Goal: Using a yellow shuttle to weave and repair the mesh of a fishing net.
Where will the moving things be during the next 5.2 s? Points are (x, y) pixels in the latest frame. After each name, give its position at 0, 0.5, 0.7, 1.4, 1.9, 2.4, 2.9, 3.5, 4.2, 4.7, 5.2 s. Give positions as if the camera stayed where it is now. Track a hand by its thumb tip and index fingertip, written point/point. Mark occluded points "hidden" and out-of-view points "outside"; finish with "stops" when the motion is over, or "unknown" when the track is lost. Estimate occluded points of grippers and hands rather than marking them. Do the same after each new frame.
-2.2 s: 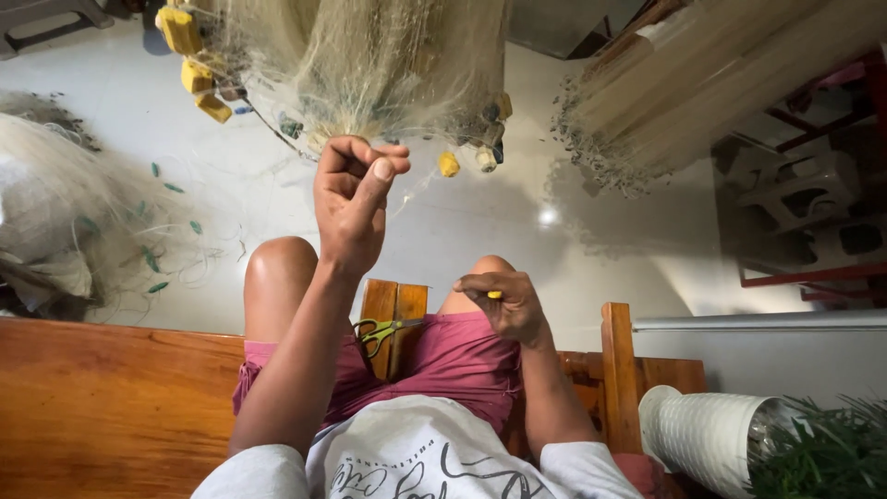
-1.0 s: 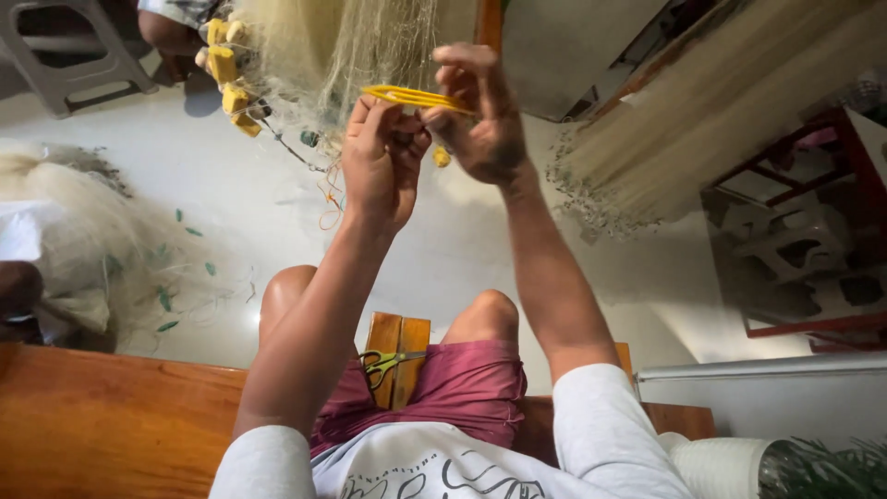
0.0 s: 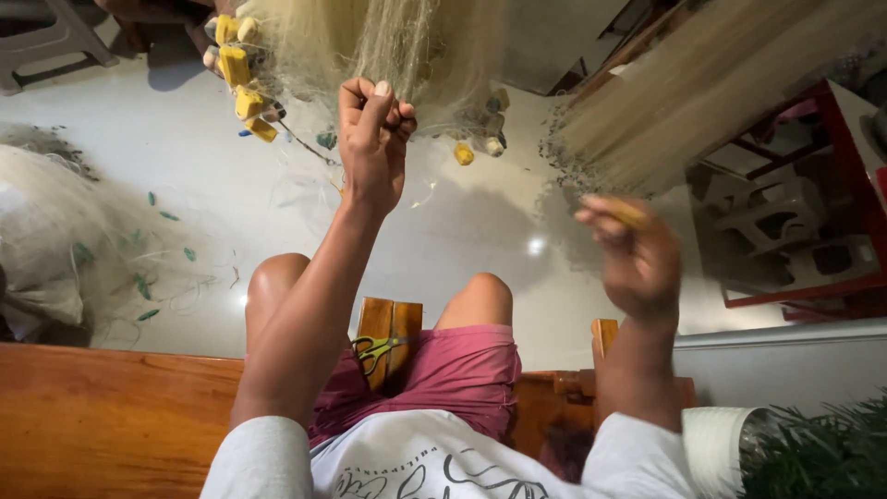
yellow netting shuttle: (624, 213) (686, 267) (494, 299) (512, 270) (455, 125) (435, 79) (459, 56) (509, 250) (541, 139) (497, 215) (467, 286)
fishing net with yellow floats: (377, 58) (387, 74) (384, 74) (356, 47) (367, 41) (385, 47) (385, 68) (370, 72) (362, 70) (368, 81) (370, 94)
left hand: (384, 89)/(373, 102) (412, 124)/(388, 125) (429, 130)/(394, 125) (379, 100)/(383, 98) (350, 106)/(363, 114) (379, 118)/(392, 129) (410, 136)/(420, 142) (441, 147)/(411, 141) (405, 130)/(388, 136) (380, 141)/(365, 137) (371, 160)/(372, 151)
right hand: (607, 224)/(596, 205) (630, 273)/(660, 247) (477, 303)/(471, 301) (486, 273)/(473, 263) (471, 133)/(465, 134) (454, 83)/(456, 88) (447, 78)/(461, 49) (513, 259)/(507, 290) (532, 143)/(512, 131) (482, 220)/(479, 206) (443, 280)/(432, 275)

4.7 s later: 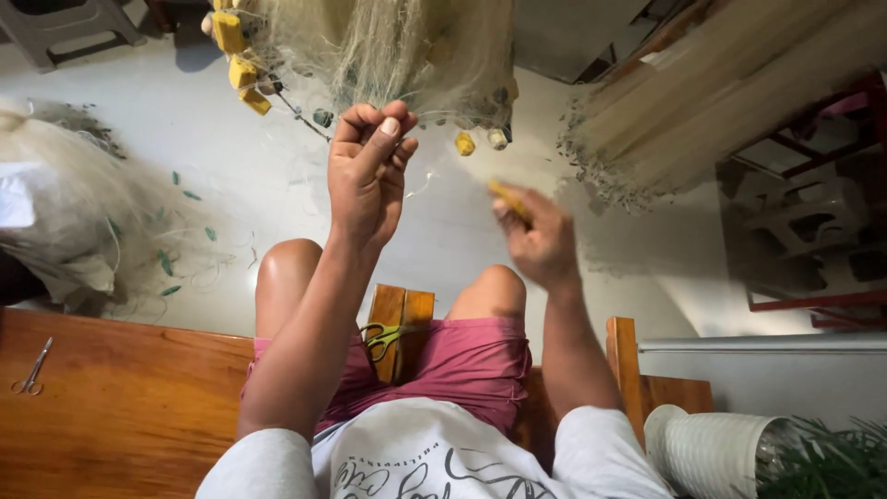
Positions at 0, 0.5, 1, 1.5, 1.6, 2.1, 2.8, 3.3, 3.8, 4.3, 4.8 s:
yellow netting shuttle: (510, 202) (476, 275) (494, 292) (492, 175) (473, 113) (418, 58) (563, 148) (507, 237) (449, 123) (474, 3) (481, 208)
fishing net with yellow floats: (381, 58) (382, 73) (360, 70) (342, 40) (344, 34) outside (396, 4) (406, 23) (374, 16) (358, 10) (364, 15)
left hand: (392, 122)/(377, 118) (382, 142)/(383, 132) (391, 157)/(375, 149) (363, 96)/(351, 117) (354, 82)/(341, 105) (403, 74)/(384, 67) (405, 50)/(391, 57) (443, 94)/(439, 87) (343, 111)/(355, 119) (395, 106)/(402, 111) (453, 119)/(421, 101)
right hand: (495, 207)/(492, 193) (451, 268)/(440, 262) (458, 281)/(444, 283) (511, 184)/(496, 171) (495, 99)/(485, 75) (409, 78)/(417, 10) (558, 167)/(567, 141) (476, 233)/(466, 227) (464, 128)/(459, 128) (444, 39)/(448, 30) (475, 225)/(473, 202)

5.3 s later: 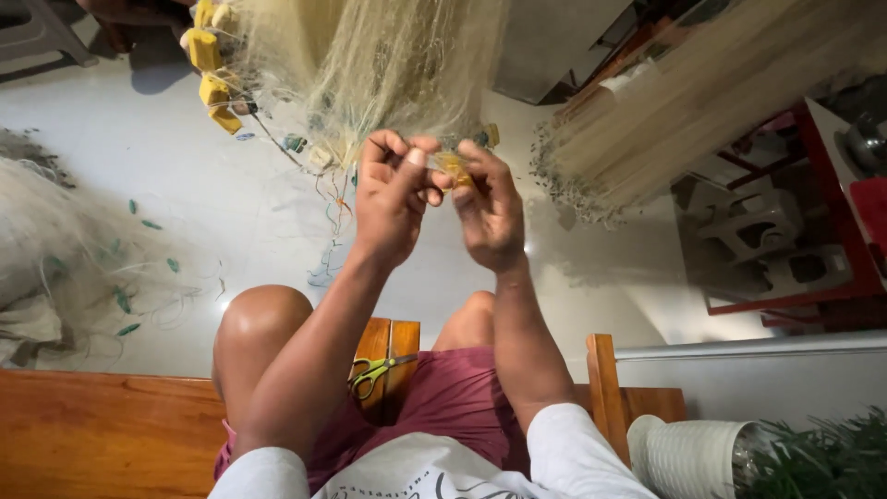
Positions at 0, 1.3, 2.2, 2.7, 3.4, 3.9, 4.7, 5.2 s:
yellow netting shuttle: (455, 169) (447, 289) (483, 320) (454, 138) (621, 128) (482, 216) (445, 191) (428, 109)
fishing net with yellow floats: (367, 72) (337, 95) (354, 102) (348, 87) (330, 74) (340, 80) (360, 73) (363, 66)
left hand: (418, 152)/(400, 150) (367, 180)/(370, 174) (409, 196)/(377, 188) (377, 138)/(369, 158) (396, 119)/(388, 134) (415, 135)/(381, 137) (334, 133)/(346, 139) (357, 134)/(368, 135)
right hand: (473, 188)/(474, 151) (422, 284)/(411, 274) (448, 318)/(430, 298) (471, 125)/(471, 115) (620, 133)/(565, 155) (466, 233)/(464, 222) (461, 192)/(425, 191) (443, 118)/(437, 119)

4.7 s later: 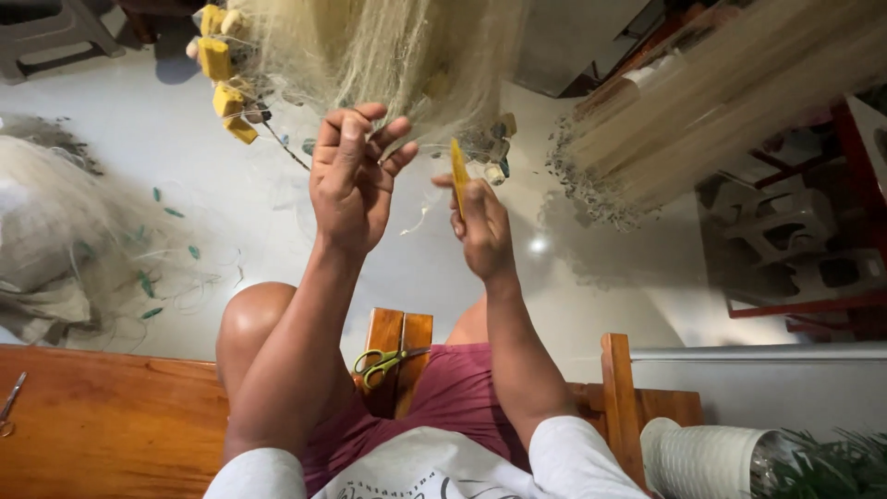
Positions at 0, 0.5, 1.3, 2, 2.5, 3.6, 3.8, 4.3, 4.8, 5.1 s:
yellow netting shuttle: (460, 183) (445, 99) (459, 216) (458, 168) (556, 155) (455, 278) (485, 281) (480, 275) (451, 142) (507, 135)
fishing net with yellow floats: (377, 62) (380, 55) (367, 75) (359, 81) (365, 90) (376, 108) (372, 108) (354, 102) (352, 77) (357, 68)
left hand: (350, 123)/(362, 130) (373, 124)/(384, 125) (419, 151)/(408, 143) (421, 156)/(407, 156) (409, 157)/(395, 157) (390, 176)/(399, 169) (391, 180)/(396, 183) (429, 188)/(401, 185) (408, 147)/(401, 151) (468, 127)/(454, 149)
right hand: (476, 185)/(440, 183) (460, 108)/(453, 109) (468, 237)/(466, 222) (453, 181)/(452, 162) (540, 174)/(553, 155) (431, 268)/(420, 261) (453, 270)/(442, 266) (502, 296)/(461, 257) (456, 138)/(466, 107) (493, 137)/(496, 109)

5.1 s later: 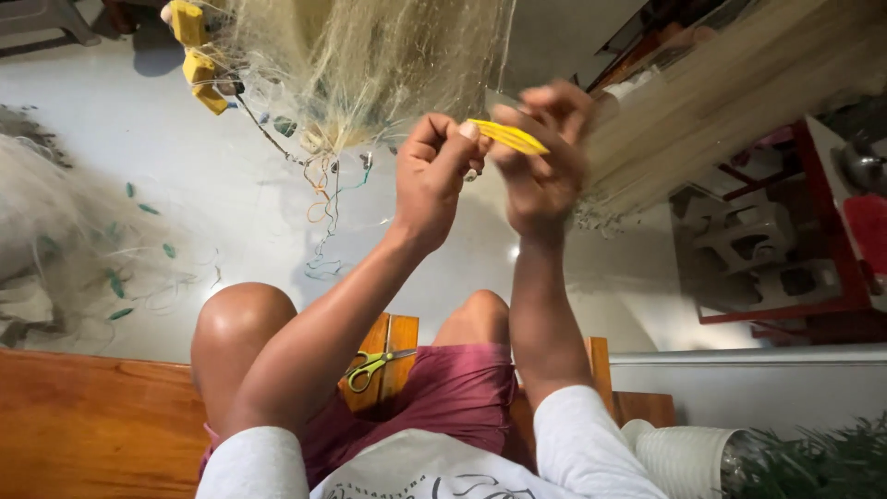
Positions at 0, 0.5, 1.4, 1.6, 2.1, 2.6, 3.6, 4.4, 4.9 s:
yellow netting shuttle: (510, 137) (679, 190) (563, 273) (589, 271) (495, 205) (522, 83) (615, 286) (524, 234) (511, 193)
fishing net with yellow floats: (363, 67) (373, 72) (388, 97) (387, 101) (380, 92) (404, 85) (390, 96) (363, 92) (365, 80)
left hand: (470, 129)/(456, 150) (461, 135)/(454, 144) (517, 163)/(514, 153) (519, 168)/(524, 162) (444, 163)/(447, 163) (480, 160)/(485, 160) (576, 217)/(561, 195) (480, 181)/(471, 170) (466, 162)/(455, 151)
right hand: (497, 139)/(500, 112) (712, 202)/(689, 174) (583, 271)/(564, 258) (617, 268)/(596, 251) (503, 200)/(498, 190) (514, 107)/(519, 94) (612, 308)/(643, 308) (550, 239)/(518, 220) (509, 197)/(538, 153)

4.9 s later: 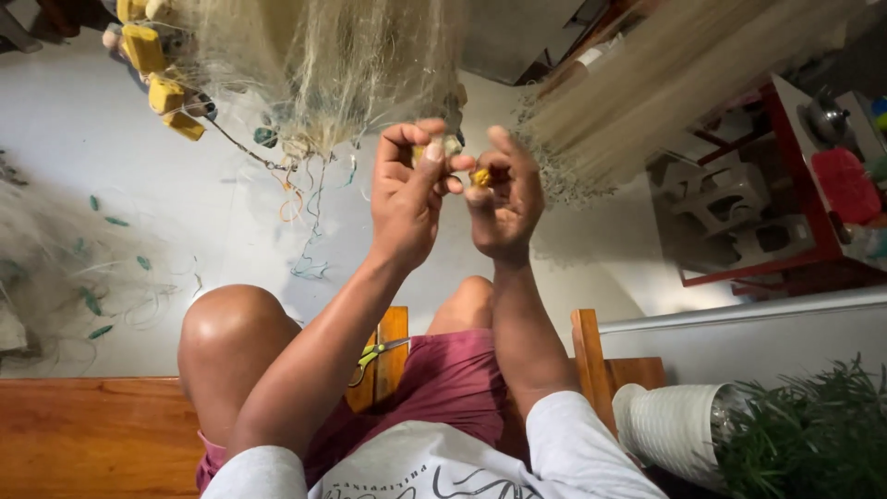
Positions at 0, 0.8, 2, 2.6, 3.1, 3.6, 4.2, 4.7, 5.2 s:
yellow netting shuttle: (481, 177) (532, 237) (570, 307) (518, 316) (631, 324) (683, 191) (411, 106) (666, 159) (582, 260)
fishing net with yellow floats: (319, 69) (349, 80) (314, 97) (323, 91) (330, 89) (317, 86) (298, 72) (315, 70) (336, 74)
left hand: (433, 148)/(421, 138) (392, 139)/(378, 131) (381, 164)/(375, 153) (362, 148)/(354, 145) (387, 156)/(368, 153) (383, 122)/(375, 141) (369, 106)/(360, 122) (385, 100)/(376, 111) (381, 95)/(363, 102)
right hand: (480, 181)/(505, 134) (511, 238)/(511, 225) (562, 292)/(557, 288) (490, 325)/(487, 335) (614, 316)/(613, 321) (626, 181)/(634, 186) (416, 104)/(422, 62) (690, 179)/(663, 134) (559, 274)/(562, 260)

